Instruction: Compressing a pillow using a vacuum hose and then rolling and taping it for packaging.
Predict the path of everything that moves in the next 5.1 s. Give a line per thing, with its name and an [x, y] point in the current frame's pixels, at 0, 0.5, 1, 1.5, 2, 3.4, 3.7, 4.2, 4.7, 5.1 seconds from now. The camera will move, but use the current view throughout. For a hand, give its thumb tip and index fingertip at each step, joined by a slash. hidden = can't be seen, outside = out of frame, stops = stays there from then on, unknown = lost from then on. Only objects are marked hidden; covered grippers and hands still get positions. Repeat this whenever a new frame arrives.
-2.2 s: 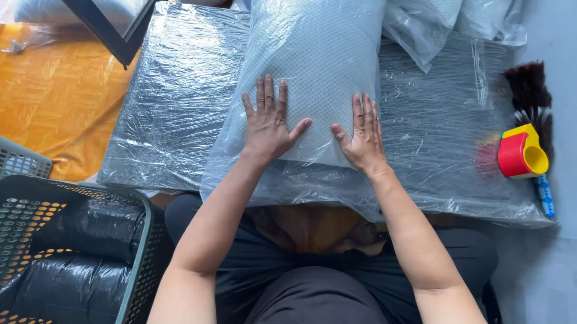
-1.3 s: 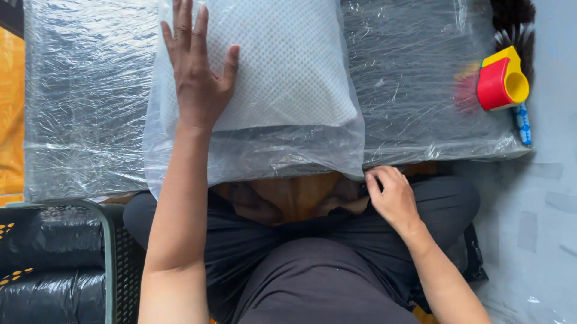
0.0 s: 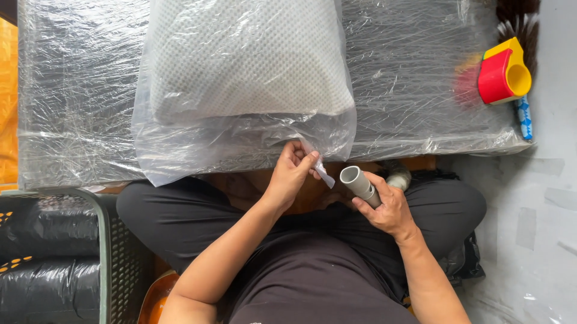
white pillow in clear plastic bag: [248, 67] [245, 68] [246, 69] [246, 70] [246, 71] [242, 76] stops
grey vacuum hose nozzle: [362, 186] [342, 181] [347, 173] [347, 175] [351, 169] [349, 175] [348, 178] [348, 172] stops
left hand: [315, 152]/[310, 149] [320, 156]/[311, 145] [323, 160]/[314, 147] [324, 160]/[315, 149] [325, 161]/[313, 149] [329, 156]/[323, 156] [329, 158]/[324, 158] [328, 161]/[326, 160] [327, 157]/[319, 170] [326, 159]/[314, 174]
right hand: [350, 202]/[358, 176] [332, 192]/[342, 158] [340, 186]/[355, 145] [340, 188]/[356, 145] [340, 179]/[350, 145] [342, 187]/[349, 153] [344, 192]/[357, 148] [339, 183]/[345, 148] [336, 182]/[344, 150] [333, 182]/[343, 153]

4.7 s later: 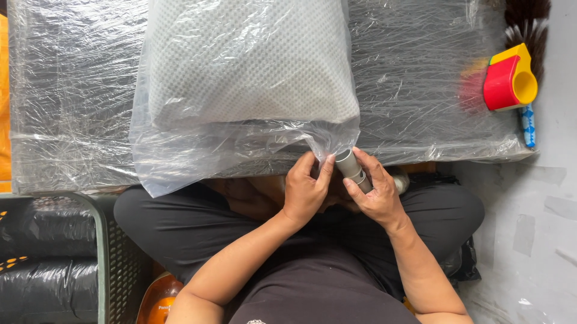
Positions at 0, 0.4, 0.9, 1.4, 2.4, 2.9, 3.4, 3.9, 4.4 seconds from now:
white pillow in clear plastic bag: [249, 72] [250, 71] [249, 71] [249, 70] [248, 66] [249, 63] [248, 51] stops
grey vacuum hose nozzle: [354, 171] [352, 172] [353, 174] [355, 172] [352, 170] [353, 166] [354, 163] [348, 153] [346, 160]
left hand: [334, 157]/[325, 170] [334, 159]/[321, 174] [333, 160]/[321, 172] [334, 164]/[325, 174] [334, 168]/[331, 171] [341, 163]/[334, 164] stops
right hand: [342, 181]/[352, 148] [340, 181]/[350, 152] [340, 178]/[352, 151] [344, 179]/[359, 153] [341, 178]/[354, 150] [340, 172]/[357, 148] [343, 165]/[359, 149] [340, 150]/[356, 144] [350, 143]/[358, 137]

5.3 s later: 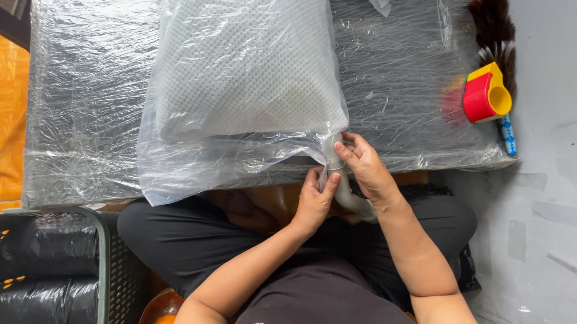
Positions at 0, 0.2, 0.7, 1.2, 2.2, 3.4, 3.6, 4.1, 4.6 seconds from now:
white pillow in clear plastic bag: [246, 79] [245, 81] [242, 79] [243, 81] [240, 84] [241, 88] [243, 87] [245, 81] [242, 68]
left hand: [341, 173]/[334, 171] [339, 171]/[333, 173] [336, 172]/[331, 165] [328, 159]/[333, 160] [331, 167]/[337, 169] [346, 180]/[335, 170] [346, 179]/[333, 169] [345, 183]/[329, 175] [250, 180]/[254, 167]
right hand: [337, 145]/[336, 133] [333, 154]/[334, 143] [338, 160]/[336, 166] [338, 165]/[336, 168] [346, 147]/[303, 170] [313, 173]/[309, 166] [311, 166]/[305, 165] [307, 154]/[314, 159] [312, 155]/[327, 163]

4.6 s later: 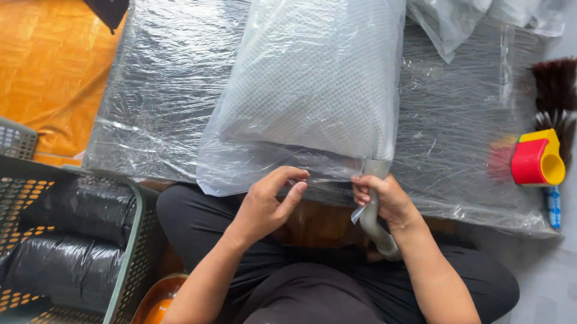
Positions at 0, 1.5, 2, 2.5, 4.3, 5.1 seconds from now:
white pillow in clear plastic bag: [311, 83] [307, 130] [309, 127] [310, 125] [302, 73] [302, 70]
grey vacuum hose nozzle: [371, 193] [383, 198] [385, 196] [386, 194] [350, 174] [348, 177]
left hand: [303, 186]/[308, 174] outside outside outside [355, 34]/outside [349, 41]/[335, 9]
right hand: [355, 177]/[368, 188] [382, 153]/[384, 162] unknown

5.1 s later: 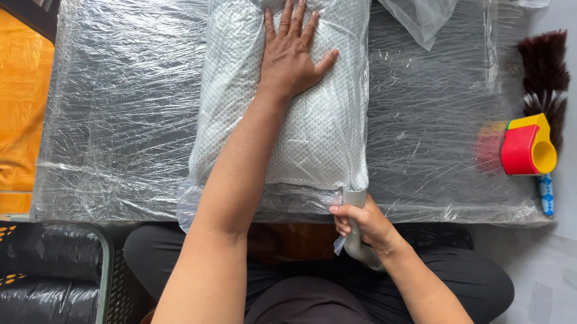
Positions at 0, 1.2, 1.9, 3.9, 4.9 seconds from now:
white pillow in clear plastic bag: [284, 97] [286, 90] [287, 76] [286, 95] [288, 90]
left hand: [336, 51]/[314, 11] [333, 57]/[310, 20] [321, 9]/outside [316, 19]/outside [316, 21]/outside
right hand: [335, 211]/[340, 214] [339, 212]/[349, 219] [336, 212]/[343, 217] [336, 224]/[341, 226] [336, 224]/[341, 226]

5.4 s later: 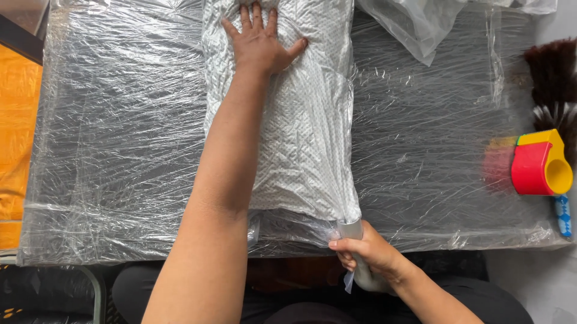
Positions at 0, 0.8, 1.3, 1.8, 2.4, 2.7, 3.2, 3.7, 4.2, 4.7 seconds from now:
white pillow in clear plastic bag: [279, 110] [279, 97] [279, 96] [281, 98] [284, 101] [287, 106] [286, 110] [284, 112] [284, 122] [284, 126]
grey vacuum hose nozzle: [354, 248] [354, 237] [355, 235] [357, 236] stops
left hand: [306, 38]/[271, 5] [339, 22]/outside [329, 0]/outside outside [260, 76]/[239, 46] [255, 76]/[237, 46] [289, 77]/[269, 46] [325, 106]/[304, 71] stops
right hand: [334, 246]/[342, 249] [334, 238]/[338, 238] [336, 240]/[326, 218] [338, 239]/[331, 228] [340, 240]/[348, 244] stops

